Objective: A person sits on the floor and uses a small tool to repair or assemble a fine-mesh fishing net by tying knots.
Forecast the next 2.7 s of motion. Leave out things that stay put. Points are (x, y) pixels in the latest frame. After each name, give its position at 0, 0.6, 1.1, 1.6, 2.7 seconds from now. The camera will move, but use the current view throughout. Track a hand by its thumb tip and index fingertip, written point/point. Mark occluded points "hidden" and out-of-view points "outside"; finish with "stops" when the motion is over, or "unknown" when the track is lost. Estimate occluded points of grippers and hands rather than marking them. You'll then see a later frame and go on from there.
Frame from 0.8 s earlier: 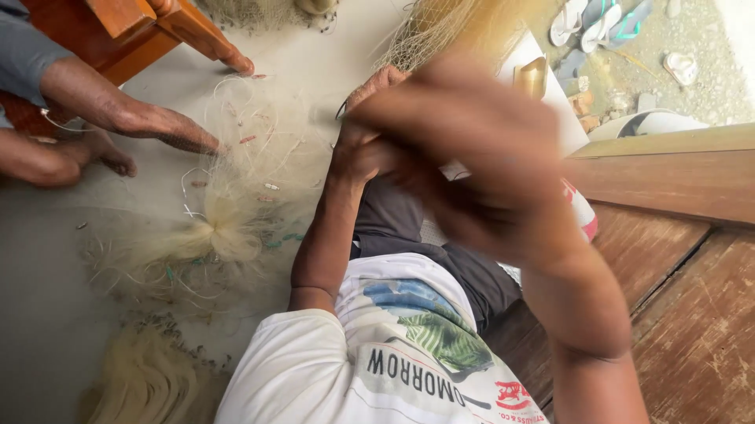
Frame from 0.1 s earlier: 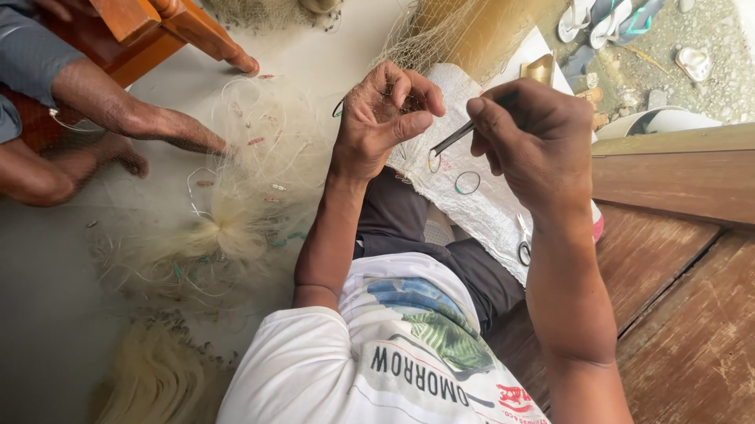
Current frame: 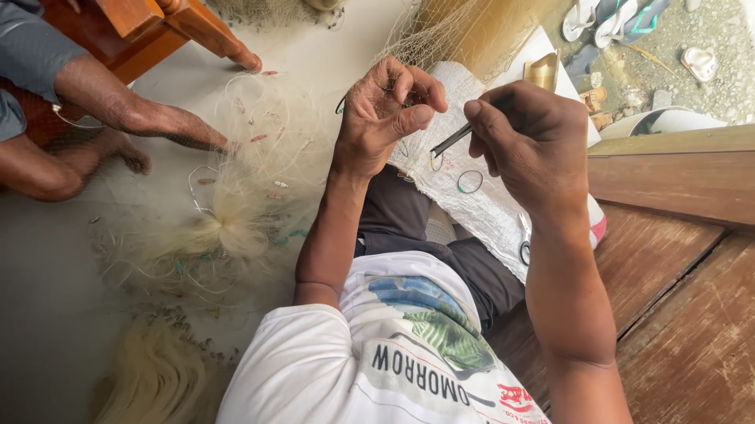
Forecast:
dark slim netting needle: (470, 127) (465, 110) (466, 113) (467, 114) (655, 201)
right hand: (471, 108)/(474, 118) (483, 90)/(477, 95) (485, 89)/(475, 100) (488, 89)/(479, 100) (700, 196)/(669, 194)

